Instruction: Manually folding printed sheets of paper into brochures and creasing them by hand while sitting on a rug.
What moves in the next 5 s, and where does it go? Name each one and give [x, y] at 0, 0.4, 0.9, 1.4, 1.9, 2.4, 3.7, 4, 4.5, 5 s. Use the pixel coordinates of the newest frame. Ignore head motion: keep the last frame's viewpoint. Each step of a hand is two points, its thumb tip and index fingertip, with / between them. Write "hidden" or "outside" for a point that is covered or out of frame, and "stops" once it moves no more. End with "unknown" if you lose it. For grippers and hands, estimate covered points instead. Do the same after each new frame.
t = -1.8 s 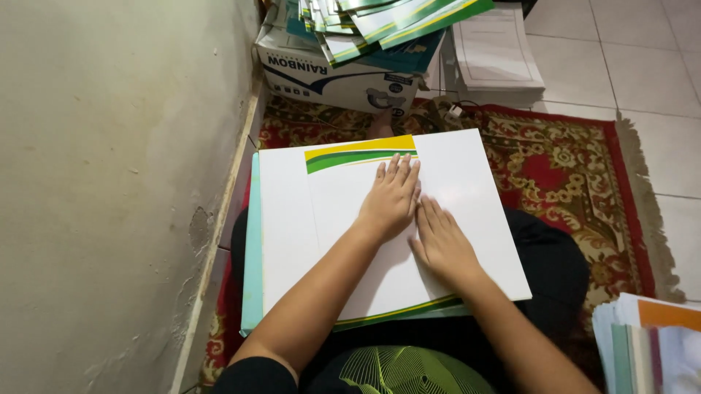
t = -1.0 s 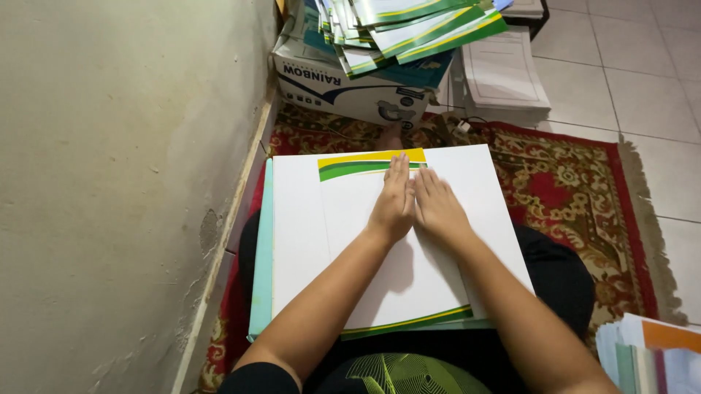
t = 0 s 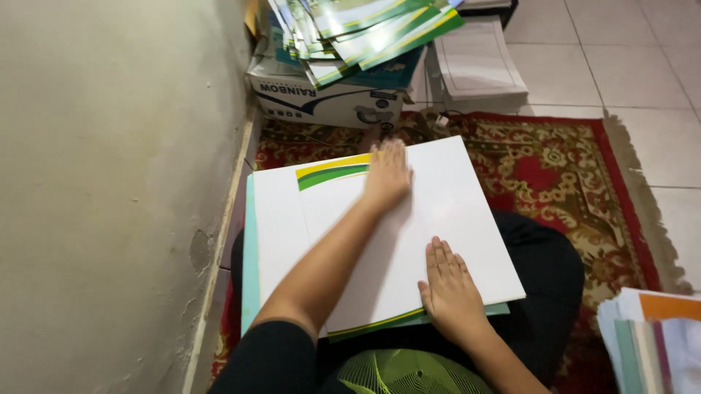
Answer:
folded green and yellow brochure with building photo: [359, 241] [361, 235] [368, 238] [377, 238] [368, 233] [365, 241] [363, 239] [365, 239] [371, 236] [379, 221]
left hand: [410, 168]/[402, 142] [424, 226]/[418, 197] [382, 155]/[367, 137] [384, 160]/[368, 138] [471, 263]/[467, 242] [409, 147]/[398, 125] [423, 188]/[413, 162] [418, 164]/[407, 139] [414, 160]/[399, 138] [422, 177]/[425, 176]
right hand: [421, 282]/[430, 246] [417, 278]/[427, 243] [421, 280]/[429, 245] [389, 169]/[397, 145] [411, 235]/[417, 207] [409, 268]/[424, 232] [416, 284]/[425, 248] [427, 312]/[436, 273] [442, 285]/[446, 264] [443, 258]/[455, 273]

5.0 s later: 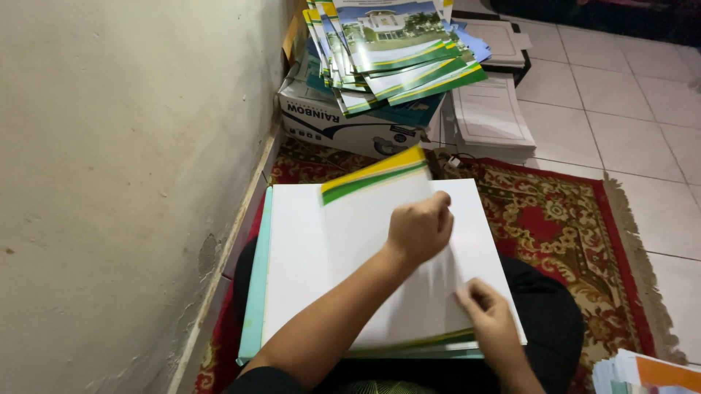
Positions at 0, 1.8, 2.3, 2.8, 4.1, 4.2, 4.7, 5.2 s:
folded green and yellow brochure with building photo: [396, 250] [397, 230] [424, 236] [428, 167] [405, 64] stops
white brochure sheet with green and yellow bands: [383, 260] [383, 260] [383, 260] [383, 260] [392, 262] [398, 259] [399, 262] [387, 263]
left hand: [443, 211]/[446, 210] [176, 126]/[178, 141] [79, 170]/[103, 184] [200, 220]/[265, 237] [424, 258]/[414, 270] [426, 257]/[416, 269] [433, 251]/[426, 275] [431, 255]/[430, 260]
right hand: [456, 292]/[467, 309] [430, 300]/[435, 290] [449, 312]/[453, 294] [447, 247]/[459, 232] [495, 290]/[500, 279] [498, 293]/[509, 278] [418, 322]/[443, 275] [417, 317]/[444, 274]

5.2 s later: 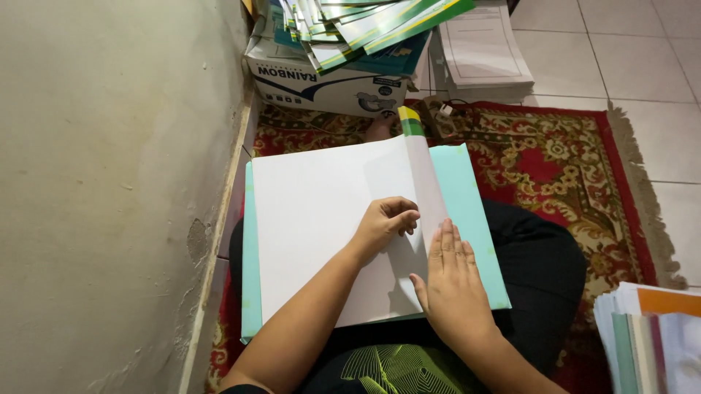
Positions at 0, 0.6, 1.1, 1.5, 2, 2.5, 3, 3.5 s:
white brochure sheet with green and yellow bands: [367, 230] [364, 230] [382, 229] [406, 229] [348, 242] [343, 242] [349, 245] [350, 246]
left hand: [420, 213]/[419, 218] [419, 212]/[417, 217] [393, 205]/[387, 220] [382, 212]/[389, 221] [287, 225]/[270, 203] [385, 181]/[378, 154] [359, 180]/[358, 149] [359, 174]/[347, 145]
right hand: [411, 276]/[435, 231] [407, 277]/[434, 230] [508, 243]/[548, 206] [473, 244]/[454, 224] [393, 279]/[401, 238] [402, 284]/[409, 245] [387, 236]/[393, 205] [367, 174]/[372, 147]

